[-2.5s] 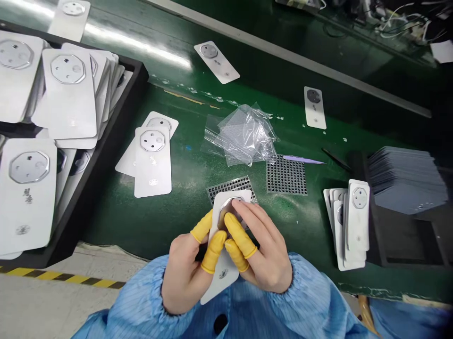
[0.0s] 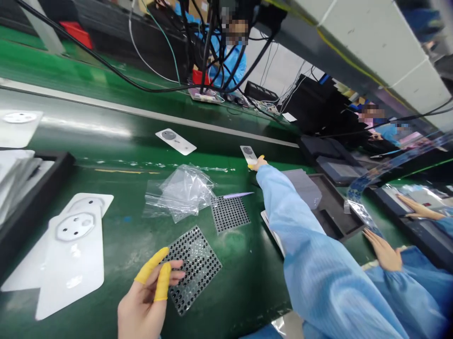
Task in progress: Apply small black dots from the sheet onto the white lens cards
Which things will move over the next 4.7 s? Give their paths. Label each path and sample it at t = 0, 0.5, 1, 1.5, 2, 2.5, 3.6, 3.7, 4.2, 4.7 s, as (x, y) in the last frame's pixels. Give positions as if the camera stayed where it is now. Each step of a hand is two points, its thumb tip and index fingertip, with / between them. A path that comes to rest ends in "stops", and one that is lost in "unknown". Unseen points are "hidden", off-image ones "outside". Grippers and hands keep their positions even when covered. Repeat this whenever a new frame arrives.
white lens card: (250, 156) (250, 153) (112, 331) (176, 312) (172, 314) (133, 316) (176, 288) (131, 290) (175, 306) (175, 311)
clear sheet of black dots: (190, 268) (190, 268) (181, 256) (178, 263) (181, 258) (180, 262) (186, 248) (186, 248) (176, 260) (178, 261)
left hand: (168, 269)/(170, 258) (169, 264)/(164, 245) (124, 301)/(127, 291) (174, 285)/(175, 280) (164, 298)/(175, 292) (126, 306)/(90, 273) (160, 287)/(130, 256) (119, 293)/(71, 275) (176, 283)/(177, 277) (171, 290)/(180, 281)
right hand: (250, 157)/(254, 154) (246, 152)/(241, 161) (188, 279)/(182, 265) (185, 281)/(177, 275) (183, 285)/(169, 282) (185, 264)/(177, 263) (176, 297)/(164, 268) (182, 289)/(178, 255) (188, 287)/(178, 269) (182, 282)/(172, 280)

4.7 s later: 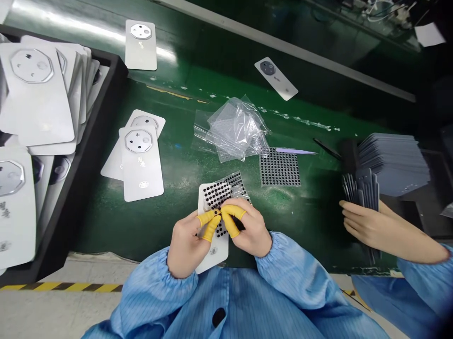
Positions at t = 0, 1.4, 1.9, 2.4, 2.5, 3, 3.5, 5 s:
white lens card: (212, 229) (222, 235) (226, 242) (226, 243) (227, 243) (225, 221) (226, 236) (228, 245)
clear sheet of black dots: (226, 200) (223, 188) stops
left hand: (216, 219)/(224, 215) (220, 233)/(222, 220) (230, 242)/(230, 228) (232, 243)/(233, 225) (232, 245)/(233, 225) (215, 240)/(226, 234) (232, 239)/(230, 219) (226, 217)/(228, 215)
right hand: (226, 217)/(218, 212) (227, 236)/(218, 216) (234, 245)/(222, 218) (235, 249)/(225, 222) (233, 248)/(224, 223) (232, 241)/(225, 215) (232, 247)/(221, 214) (231, 230)/(242, 179)

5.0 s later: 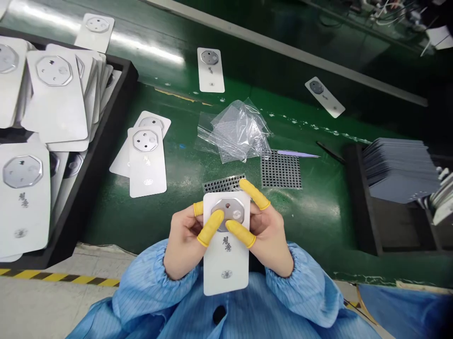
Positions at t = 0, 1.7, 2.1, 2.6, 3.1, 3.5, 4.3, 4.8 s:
white lens card: (226, 243) (325, 215) stops
white lens card: (325, 97) hidden (203, 234) (207, 236) (185, 224) (204, 228) (203, 219) (192, 225)
clear sheet of black dots: (225, 186) (225, 186) (221, 199) (226, 200) (225, 202) (232, 190) (232, 190) (227, 194)
right hand: (230, 228)/(242, 180) (225, 233)/(226, 204) (231, 225)/(224, 209) (226, 221)/(213, 215) (228, 208)/(222, 205) (222, 234)/(201, 225) (213, 238)/(205, 208) (230, 215)/(223, 200)

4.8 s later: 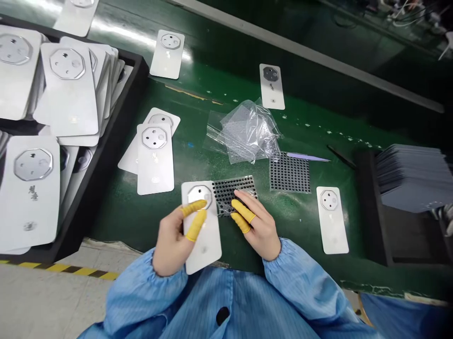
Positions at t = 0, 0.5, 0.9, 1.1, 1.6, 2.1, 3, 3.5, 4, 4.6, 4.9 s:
white lens card: (202, 227) (218, 235) (213, 232) (186, 226) (219, 230) (229, 232) (238, 236) (233, 236) (321, 225) (334, 218) (334, 218)
white lens card: (272, 87) (272, 87) (272, 87) (272, 87) (272, 87) (272, 87) (272, 87) (272, 87) (272, 87) (326, 99) (337, 87)
clear sheet of black dots: (235, 196) (233, 201) (231, 203) (230, 207) (248, 194) stops
left hand: (204, 212)/(204, 203) (224, 220)/(229, 214) (220, 218)/(227, 214) (190, 219)/(188, 198) (219, 224)/(209, 191) (227, 234)/(231, 215) (238, 232)/(228, 202) (241, 236)/(235, 222) (248, 217)/(250, 204) (244, 215)/(247, 208) (240, 204)/(244, 195)
right hand: (236, 217)/(231, 202) (233, 216)/(224, 210) (228, 207)/(225, 207) (237, 203)/(233, 202) (245, 193)/(241, 191) (239, 224)/(235, 207) (260, 223)/(275, 193) (252, 229)/(254, 191) (337, 207)/(337, 191) (319, 107)/(328, 107) (346, 80)/(343, 84)

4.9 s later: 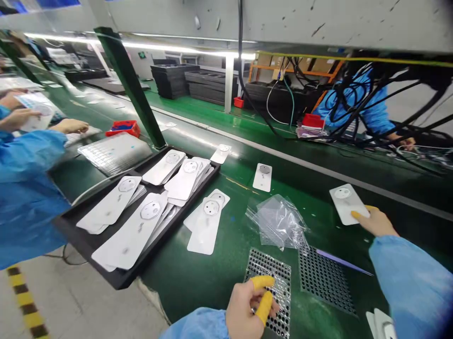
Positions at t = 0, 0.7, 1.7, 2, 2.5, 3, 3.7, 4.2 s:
white lens card: (349, 203) (224, 291) (257, 318) (252, 315) (216, 288) (260, 315) (261, 309) (261, 317)
clear sheet of black dots: (268, 287) (271, 280) (266, 297) (265, 296) (265, 297) (285, 293) stops
left hand: (270, 288)/(273, 281) (231, 279)/(230, 273) (260, 311)/(266, 317) (253, 309)/(259, 317) (224, 285)/(212, 243) (253, 330)/(256, 292) (262, 311)/(251, 268) (270, 316)/(266, 298)
right hand: (356, 199)/(355, 201) (275, 315)/(269, 293) (265, 304)/(261, 297) (262, 313)/(258, 297) (274, 302)/(272, 299) outside/(264, 308) (267, 330)/(266, 290) (277, 323)/(290, 297)

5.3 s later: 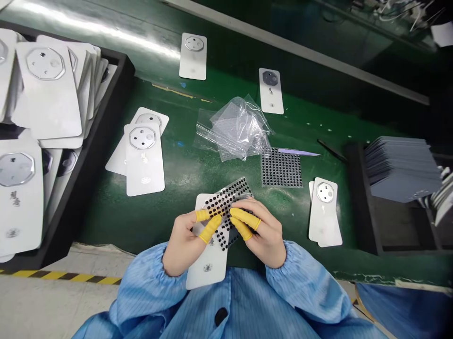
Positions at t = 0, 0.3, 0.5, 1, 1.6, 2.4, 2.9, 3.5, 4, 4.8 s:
white lens card: (210, 242) (212, 246) (212, 245) (190, 228) (224, 241) (229, 234) (227, 236) (328, 212) stops
white lens card: (271, 90) (271, 90) (271, 90) (271, 90) (271, 90) (271, 90) (271, 90) (271, 90) (330, 86) (196, 226)
clear sheet of black dots: (230, 209) (231, 209) (230, 209) (231, 204) (224, 186) (224, 186) (224, 186) (224, 186) (224, 186) (228, 193)
left hand: (227, 221)/(228, 215) (226, 222)/(225, 221) (229, 220)/(229, 219) (186, 223)/(155, 188) (225, 239)/(230, 219) (228, 228)/(230, 220) (230, 217)/(225, 221) (213, 198)/(207, 175) (209, 194)/(207, 181) (207, 224)/(205, 215)
right hand: (236, 221)/(228, 213) (237, 222)/(223, 215) (230, 223)/(221, 215) (236, 209)/(231, 206) (230, 242)/(222, 220) (240, 234)/(231, 209) (231, 225)/(243, 183) (332, 189)/(347, 172) (320, 93)/(326, 93) (235, 214)/(231, 200)

